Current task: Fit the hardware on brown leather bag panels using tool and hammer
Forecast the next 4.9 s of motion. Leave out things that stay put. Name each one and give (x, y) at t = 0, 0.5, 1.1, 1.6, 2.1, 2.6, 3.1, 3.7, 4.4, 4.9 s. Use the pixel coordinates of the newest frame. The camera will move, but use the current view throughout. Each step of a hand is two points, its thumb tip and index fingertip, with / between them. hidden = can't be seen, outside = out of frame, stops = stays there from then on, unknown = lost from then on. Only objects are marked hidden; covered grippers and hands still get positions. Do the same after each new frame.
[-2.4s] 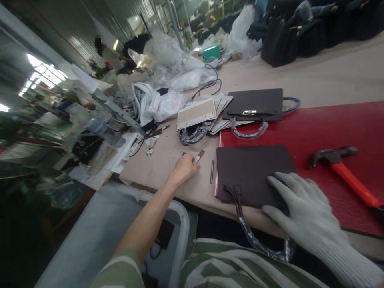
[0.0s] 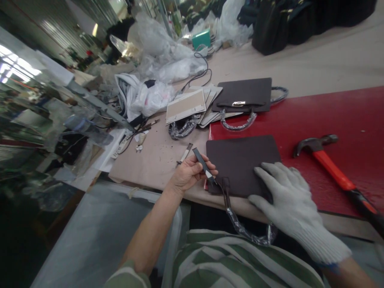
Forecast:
red-handled claw hammer: (340, 178) (340, 178) (340, 178) (340, 178) (340, 178) (340, 178) (340, 178) (340, 178) outside hidden
flat dark metal pronged punch: (203, 165) (221, 164) (229, 162) (228, 162) (226, 166) (232, 167) (235, 172) (238, 175) (241, 177) (242, 176)
left hand: (204, 164)/(206, 160) (222, 163)/(224, 159) (230, 161)/(230, 158) (231, 166)/(230, 161) (230, 172)/(232, 169) (237, 174)/(238, 171) (237, 177)/(241, 176) (238, 180)/(243, 178) (242, 183)/(246, 180) (242, 182)/(245, 179)

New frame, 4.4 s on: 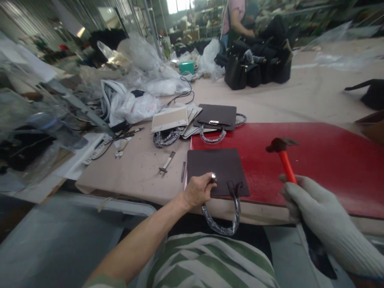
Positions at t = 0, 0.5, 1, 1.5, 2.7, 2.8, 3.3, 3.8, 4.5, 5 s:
red-handled claw hammer: (291, 178) (298, 180) (262, 175) (247, 172) (247, 175) stops
flat dark metal pronged punch: (213, 178) (215, 176) (213, 179) (211, 179) (203, 171) (201, 170) (208, 174) (198, 175) (203, 172) (208, 173)
left hand: (214, 184)/(217, 181) (214, 183)/(217, 181) (214, 183)/(217, 180) (213, 183)/(217, 180) (209, 174)/(209, 173) (207, 172)/(205, 171) (213, 177)/(213, 176) (204, 177)/(203, 176) (208, 175)/(208, 173) (214, 177)/(214, 175)
right hand: (284, 180)/(282, 182) (272, 194)/(268, 198) unknown

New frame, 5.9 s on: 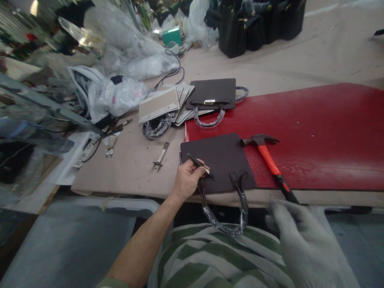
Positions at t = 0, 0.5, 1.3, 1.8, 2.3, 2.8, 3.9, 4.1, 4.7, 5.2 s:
brown leather bag panel with wrapped handle: (217, 163) (216, 167) (212, 169) stops
flat dark metal pronged punch: (200, 165) (194, 168) (198, 160) (197, 164) (196, 165) (193, 166) (192, 167) (192, 169) (193, 171) (197, 170)
left hand: (209, 167)/(204, 164) (204, 171)/(198, 169) (208, 161)/(203, 159) (204, 161)/(200, 163) (203, 163)/(199, 164) (202, 165)/(199, 166) (199, 165)/(195, 165) (199, 167)/(197, 167) (202, 175)/(199, 171) (205, 176)/(202, 172)
right hand: (272, 202)/(269, 201) (224, 195)/(219, 197) (209, 184)/(207, 200) (208, 194)/(210, 214) (207, 197)/(210, 213) (208, 198)/(210, 213) (208, 196)/(211, 211) (208, 195)/(210, 210) (206, 195)/(208, 212) (206, 199)/(209, 212)

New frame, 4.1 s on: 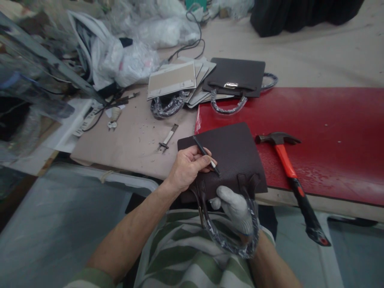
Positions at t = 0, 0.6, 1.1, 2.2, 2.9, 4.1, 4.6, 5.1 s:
brown leather bag panel with wrapped handle: (223, 160) (222, 161) (223, 163) (225, 151) (221, 147) (221, 147) (221, 147) (218, 145)
red-handled claw hammer: (292, 176) (292, 176) (292, 176) (292, 176) (292, 176) hidden (300, 171) (291, 167)
flat dark metal pronged punch: (206, 156) (208, 159) (211, 159) (219, 148) (226, 153) stops
left hand: (217, 156)/(210, 155) (219, 164)/(212, 160) (220, 166)/(216, 161) (224, 156)/(226, 155) (225, 159)/(227, 157) stops
right hand: (217, 186)/(215, 200) (215, 185)/(214, 202) (213, 189)/(214, 202) (218, 168)/(215, 185) (263, 198)/(258, 201) unknown

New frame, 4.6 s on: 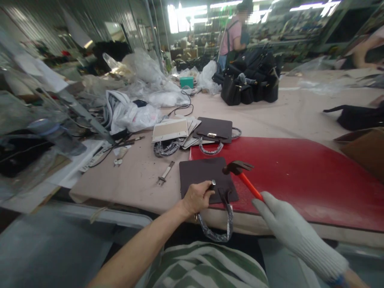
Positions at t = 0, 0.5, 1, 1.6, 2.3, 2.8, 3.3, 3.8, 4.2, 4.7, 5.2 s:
flat dark metal pronged punch: (212, 185) (212, 186) (172, 172) (168, 181) stops
silver two-pronged tool: (166, 173) (166, 173) (168, 169) (169, 166) (154, 165) (151, 174) stops
left hand: (211, 191)/(214, 189) (212, 191)/(213, 189) (174, 177)/(173, 178) (169, 173)/(166, 173) (164, 173)/(165, 172) (182, 178)/(183, 179) (179, 182)/(182, 181) (181, 186)/(183, 183) (180, 183)/(186, 177) unknown
right hand: (255, 199)/(261, 209) (226, 194)/(229, 179) (217, 200)/(219, 182) (216, 199)/(219, 182) (217, 195)/(219, 182) (217, 194)/(219, 181) (216, 197)/(219, 181) (216, 196)/(220, 181) stops

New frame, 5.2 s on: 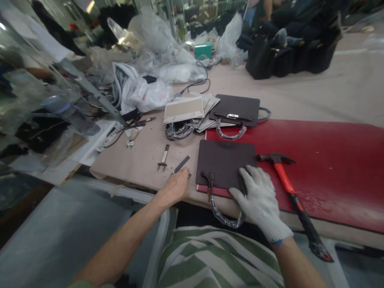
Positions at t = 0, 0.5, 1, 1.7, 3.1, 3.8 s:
red-handled claw hammer: (290, 191) (290, 191) (290, 191) (290, 191) (275, 197) (299, 192)
thin round metal punch: (189, 175) (211, 163) (222, 166) (228, 171) stops
left hand: (182, 184)/(188, 177) (217, 164)/(213, 164) (223, 163)/(222, 164) (230, 173)/(234, 175) stops
right hand: (234, 184)/(242, 170) (235, 185)/(242, 171) (235, 186)/(242, 171) (242, 186)/(247, 171) (298, 203)/(295, 211) (246, 190)/(252, 174)

